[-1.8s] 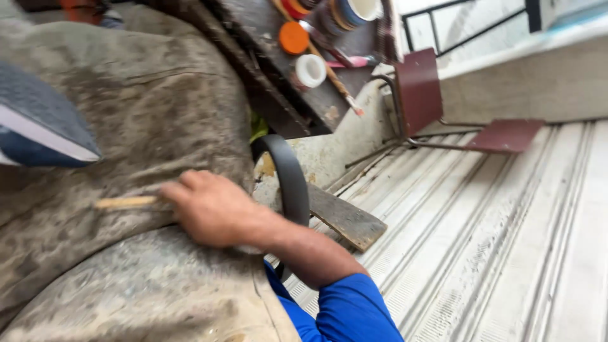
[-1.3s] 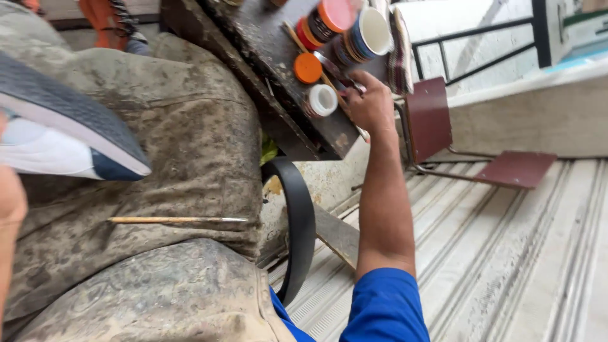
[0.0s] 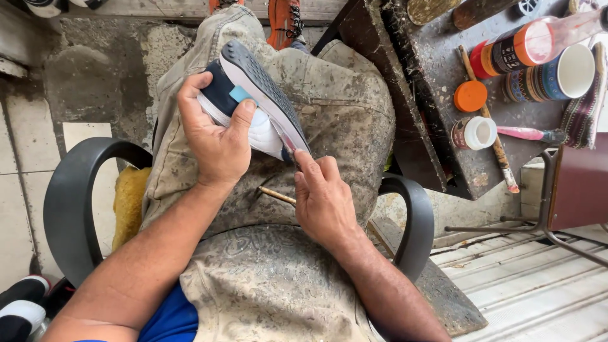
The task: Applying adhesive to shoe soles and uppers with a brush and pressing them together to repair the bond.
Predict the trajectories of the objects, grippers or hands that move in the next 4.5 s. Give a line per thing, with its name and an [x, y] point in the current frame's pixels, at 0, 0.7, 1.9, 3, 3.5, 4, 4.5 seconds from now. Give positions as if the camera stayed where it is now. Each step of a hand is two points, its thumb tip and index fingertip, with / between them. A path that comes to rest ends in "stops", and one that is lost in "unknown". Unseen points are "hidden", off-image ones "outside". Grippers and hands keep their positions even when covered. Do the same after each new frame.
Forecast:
white and navy sneaker: [258, 106] [264, 104] [261, 107] [257, 147] [257, 152] [266, 169] [278, 194]
knife with dark red handle: [289, 145] [286, 142] [308, 71] [321, 126] [322, 138] [341, 162] [387, 274]
left hand: [252, 98]/[208, 75] [256, 97]/[218, 75] [250, 84]/[217, 55] [241, 167]/[222, 76] [251, 155]/[242, 68] [287, 159]/[262, 113] [286, 224]/[290, 194]
right hand: [301, 176]/[297, 153] [291, 172]/[287, 150] [278, 115]/[306, 109] [279, 160]/[315, 156] [277, 167]/[309, 156] [293, 186]/[308, 133] [311, 253]/[348, 243]

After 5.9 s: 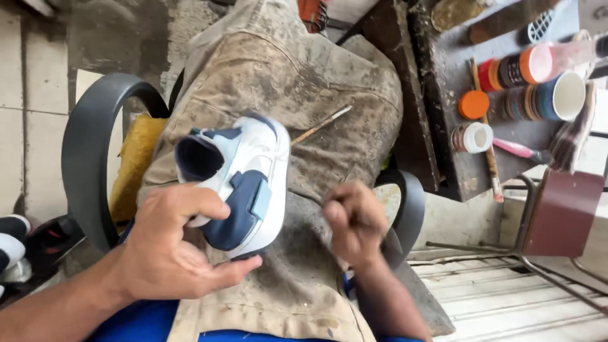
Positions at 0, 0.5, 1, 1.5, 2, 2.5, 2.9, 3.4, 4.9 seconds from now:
white and navy sneaker: [242, 182] [249, 136] [248, 133] [248, 131] [244, 133] [246, 133] [250, 130] [254, 129] [251, 146]
left hand: [257, 263]/[218, 207] [259, 209]/[235, 185] [254, 211]/[236, 192] [260, 207]/[247, 191] [244, 201]/[225, 163] [250, 201]/[232, 167] [257, 199]/[232, 161] [264, 205]/[243, 162] [242, 142]/[262, 34]
right hand: [332, 208]/[342, 222] [287, 204]/[291, 172] [275, 172]/[285, 161] [271, 172]/[289, 161] [275, 169]/[284, 166] [274, 166]/[283, 164] [270, 175]/[281, 163] [293, 171]/[293, 160] [259, 171]/[308, 83]

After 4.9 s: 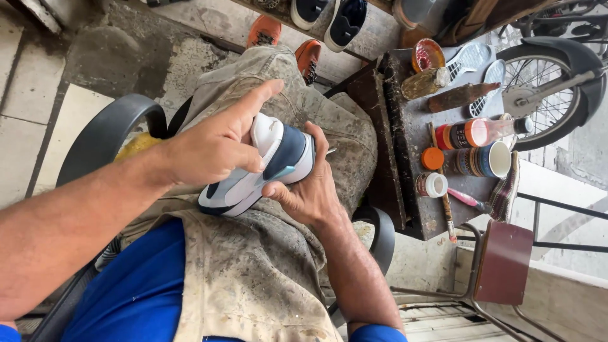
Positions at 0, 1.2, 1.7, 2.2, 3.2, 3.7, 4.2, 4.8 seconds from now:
white and navy sneaker: [261, 169] [251, 147] [254, 146] [252, 146] [253, 151] [260, 163] [270, 177] [245, 197]
left hand: [260, 163]/[283, 84] [248, 151]/[266, 80] [252, 154]/[265, 84] [256, 152]/[261, 81] [271, 141]/[279, 106] [277, 160]/[293, 129] [267, 179]/[274, 144] [276, 240]/[262, 192]
right hand: [267, 190]/[310, 125] [268, 151]/[292, 102] [265, 155]/[296, 101] [261, 154]/[298, 104] [253, 174]/[299, 110] [257, 190]/[308, 127] [287, 215]/[311, 161] [264, 251]/[282, 210]

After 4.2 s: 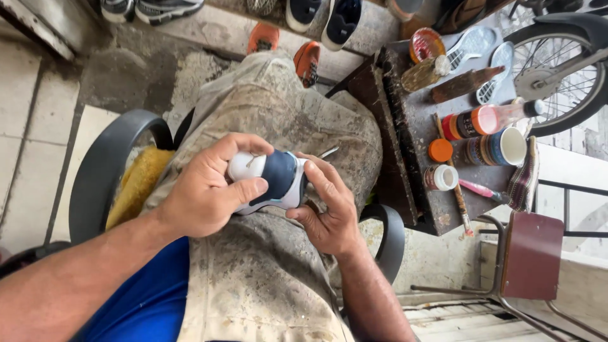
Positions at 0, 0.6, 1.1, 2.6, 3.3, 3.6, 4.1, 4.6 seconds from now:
white and navy sneaker: [268, 179] [243, 199] [259, 206] [275, 164] [256, 133] [261, 175] [280, 173] [288, 176]
left hand: [265, 180]/[270, 146] [276, 240]/[259, 193] [281, 254]/[262, 167] [294, 187]/[294, 123] [248, 139]/[217, 91] [258, 218]/[267, 149] [278, 189]/[270, 140] [285, 198]/[269, 146]
right hand: [287, 214]/[307, 160] [264, 251]/[280, 210] [277, 246]/[308, 210] [288, 192]/[324, 145] [270, 197]/[289, 135] [291, 198]/[275, 159] [315, 183]/[330, 148] [327, 177]/[338, 149]

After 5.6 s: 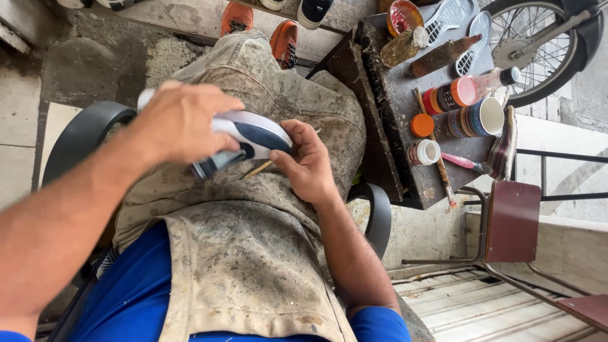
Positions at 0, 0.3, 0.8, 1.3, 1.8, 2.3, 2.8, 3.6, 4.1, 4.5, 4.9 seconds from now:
white and navy sneaker: [233, 136] [202, 99] [200, 97] [200, 96] [200, 95] [206, 111] [221, 152] [221, 159] [214, 171] [213, 157] [200, 144]
left hand: [243, 150]/[245, 116] [253, 162]/[267, 115] [265, 138]/[261, 122] [267, 140]/[259, 125] [269, 139]/[259, 122] [238, 95]/[225, 38] [232, 102]/[220, 75] [239, 122]/[227, 93] [239, 145]/[239, 125] [226, 116]/[218, 103] [173, 75]/[175, 74]
right hand: [270, 153]/[284, 124] [263, 143]/[273, 122] [277, 129]/[270, 130] [274, 127]/[267, 131] [282, 126]/[269, 125] [252, 145]/[264, 94] [235, 166]/[245, 120] [228, 156]/[248, 106] [233, 157]/[241, 127] [263, 148]/[244, 121] [230, 223]/[241, 145]

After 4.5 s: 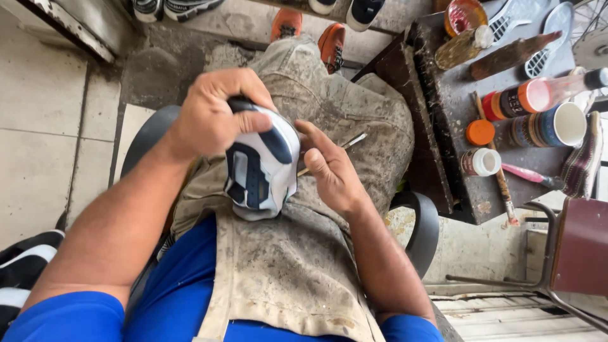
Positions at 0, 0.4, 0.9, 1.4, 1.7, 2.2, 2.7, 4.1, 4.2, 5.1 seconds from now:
white and navy sneaker: [261, 160] [249, 145] [274, 128] [264, 129] [261, 132] [271, 137] [275, 160] [287, 158] [287, 173] [262, 193]
left hand: [275, 121]/[269, 108] [229, 80]/[230, 79] [220, 74]/[211, 60] [270, 169]/[268, 129] [268, 170]/[268, 136] [280, 161]/[272, 108] [293, 149]/[279, 124] [307, 176]/[291, 127] [306, 196]/[290, 149] [271, 243]/[264, 218]
right hand: [309, 152]/[292, 125] [272, 222]/[286, 147] [296, 173]/[317, 138] [282, 181]/[313, 145] [280, 182]/[305, 152] [292, 184]/[315, 135] [297, 187]/[310, 146] [287, 177]/[314, 148] [285, 194]/[312, 169] [285, 257]/[295, 241]

